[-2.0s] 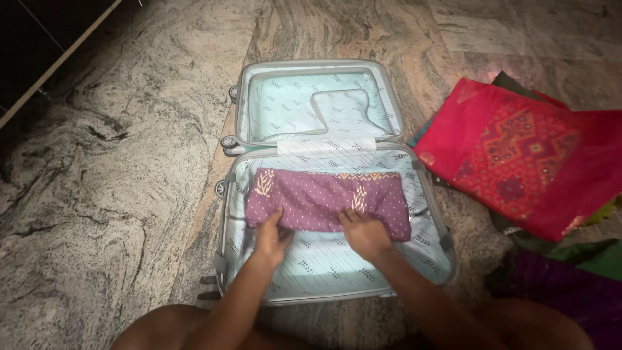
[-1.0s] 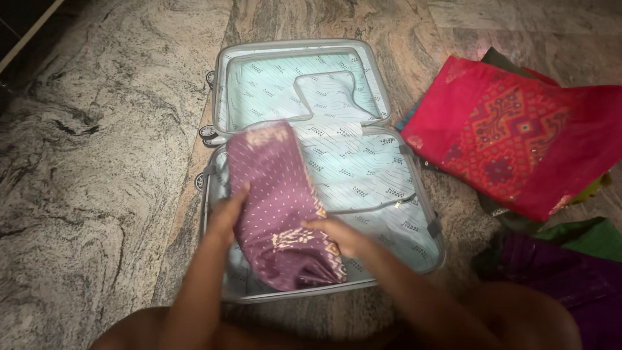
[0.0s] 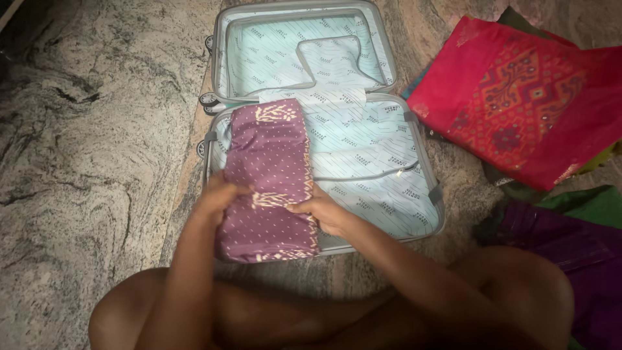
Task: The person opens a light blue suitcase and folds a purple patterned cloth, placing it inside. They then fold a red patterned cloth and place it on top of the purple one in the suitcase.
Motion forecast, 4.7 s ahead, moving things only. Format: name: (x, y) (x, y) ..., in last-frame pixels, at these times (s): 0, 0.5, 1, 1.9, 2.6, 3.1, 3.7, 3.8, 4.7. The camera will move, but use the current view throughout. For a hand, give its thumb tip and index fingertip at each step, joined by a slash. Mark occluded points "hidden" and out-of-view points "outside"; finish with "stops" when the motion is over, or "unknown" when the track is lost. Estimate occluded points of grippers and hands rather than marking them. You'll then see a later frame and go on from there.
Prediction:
purple dotted cloth with gold leaf motifs: (269, 181) (276, 179) (277, 177) (277, 172) (279, 191) (285, 185) (268, 170) (266, 170) (277, 112)
left hand: (249, 191)/(242, 177) (255, 215)/(229, 174) (270, 223)/(269, 217) (269, 239)/(275, 227) (263, 149)/(255, 127) (270, 158)/(255, 128) (251, 225)/(257, 212) (249, 229)/(249, 217) (424, 180)/(423, 154)
right hand: (291, 212)/(302, 184) (305, 162)/(318, 165) (284, 133)/(291, 128) (277, 146)/(281, 135) (266, 148)/(260, 130) (286, 145)/(301, 122) (296, 227)/(305, 198) (296, 225)/(302, 200) (413, 169)/(413, 158)

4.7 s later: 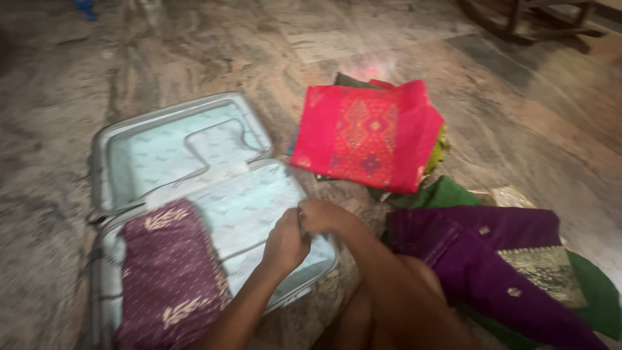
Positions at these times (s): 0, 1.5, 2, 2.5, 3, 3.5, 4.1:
red cloth with orange patterned band: (365, 134) (361, 122) (284, 190) (202, 276) (192, 273) (208, 270) (228, 196)
left hand: (307, 236)/(299, 214) (354, 197)/(342, 176) (141, 238)/(159, 221) (43, 343)/(32, 324) (111, 264)/(51, 250) (131, 231)/(117, 242) (63, 158)/(81, 149)
right hand: (303, 225)/(302, 215) (365, 123)/(372, 149) (137, 271)/(166, 258) outside (281, 252)/(300, 220) (286, 224)/(287, 212) (309, 171)/(325, 156)

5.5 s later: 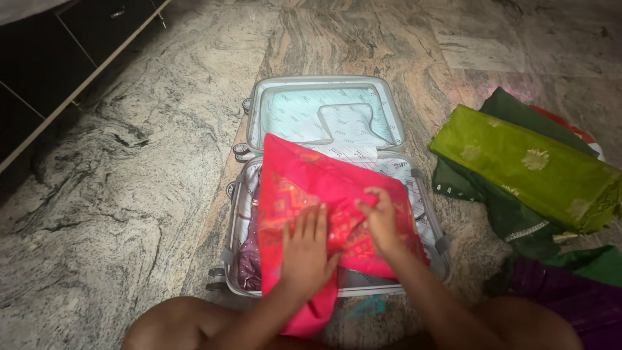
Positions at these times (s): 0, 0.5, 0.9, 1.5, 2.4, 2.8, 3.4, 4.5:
red cloth with orange patterned band: (330, 219) (389, 179) (363, 177) (316, 216) (313, 210) (317, 208) (337, 217) (342, 214)
left hand: (338, 255)/(322, 206) (377, 233)/(379, 198) (276, 198)/(284, 194) (241, 225)/(242, 214) (234, 218)/(236, 220) (230, 221)/(234, 216) (245, 235)/(237, 227) (291, 178)/(279, 154)
right hand: (358, 201)/(365, 190) (479, 105)/(498, 100) (270, 46)/(277, 37) (398, 203)/(413, 199) (379, 199)/(413, 191) (381, 218)/(396, 216) (423, 219)/(427, 206) (329, 173)/(337, 145)

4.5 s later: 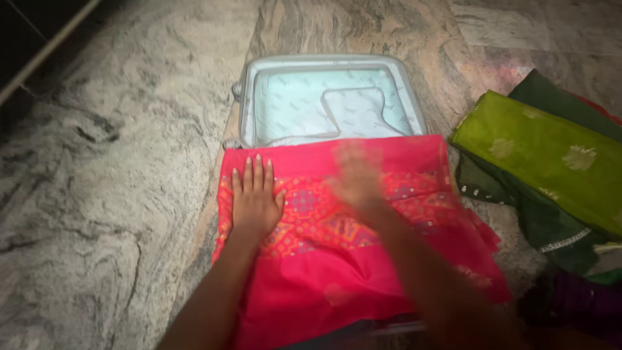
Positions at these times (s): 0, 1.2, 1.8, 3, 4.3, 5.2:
red cloth with orange patterned band: (345, 233) (336, 230) (341, 235) (345, 241) (288, 232) (315, 240)
left hand: (284, 191)/(269, 162) (308, 227)/(295, 199) (306, 285)/(295, 252) (263, 309)/(247, 258) (178, 267)/(181, 258) (378, 264)/(380, 262)
right hand: (329, 183)/(338, 150) (385, 229)/(401, 200) (312, 298)/(312, 259) (267, 322)/(265, 275) (217, 97)/(219, 100) (410, 202)/(418, 211)

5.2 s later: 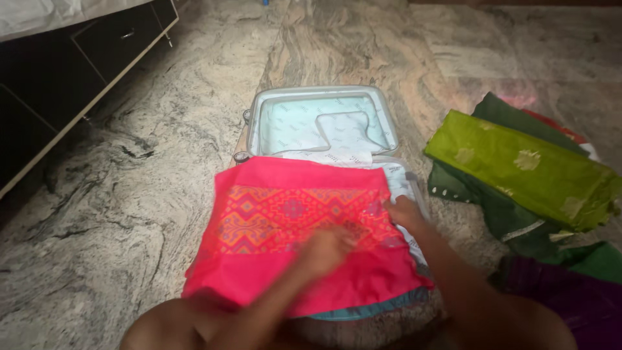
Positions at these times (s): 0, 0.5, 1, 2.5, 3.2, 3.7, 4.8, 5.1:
red cloth with orange patterned band: (303, 233) (305, 239) (328, 223) (326, 220) (315, 220) (326, 218) stops
left hand: (349, 241)/(351, 241) (270, 223)/(264, 203) (292, 242)/(281, 216) (298, 182)/(283, 159) (291, 239)/(277, 210) (303, 254)/(301, 227) (284, 247)/(283, 225) (315, 237)/(307, 207)
right hand: (385, 203)/(394, 211) (380, 200)/(382, 200) (417, 187)/(426, 182) (390, 175)/(410, 162) (363, 248)/(376, 220) (345, 249)/(356, 228) (347, 240)/(350, 218) (322, 240)/(324, 213)

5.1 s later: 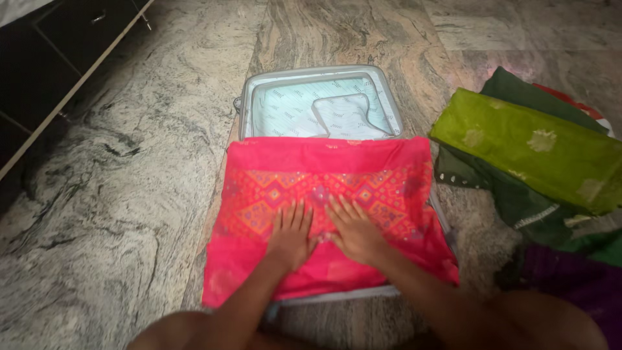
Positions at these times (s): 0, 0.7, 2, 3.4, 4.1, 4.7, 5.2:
red cloth with orange patterned band: (328, 216) (323, 219) (325, 220) (322, 218) (315, 216) (381, 206) (347, 205)
left hand: (320, 233)/(310, 201) (319, 232)/(307, 204) (318, 217)/(306, 189) (329, 216)/(317, 197) (329, 167)/(333, 187) (378, 192)/(379, 192) (312, 153)/(334, 163)
right hand: (328, 235)/(329, 206) (351, 211)/(383, 190) (326, 232)/(333, 202) (422, 202)/(432, 194) (329, 201)/(331, 189) (464, 159)/(452, 161) (337, 172)/(336, 164)

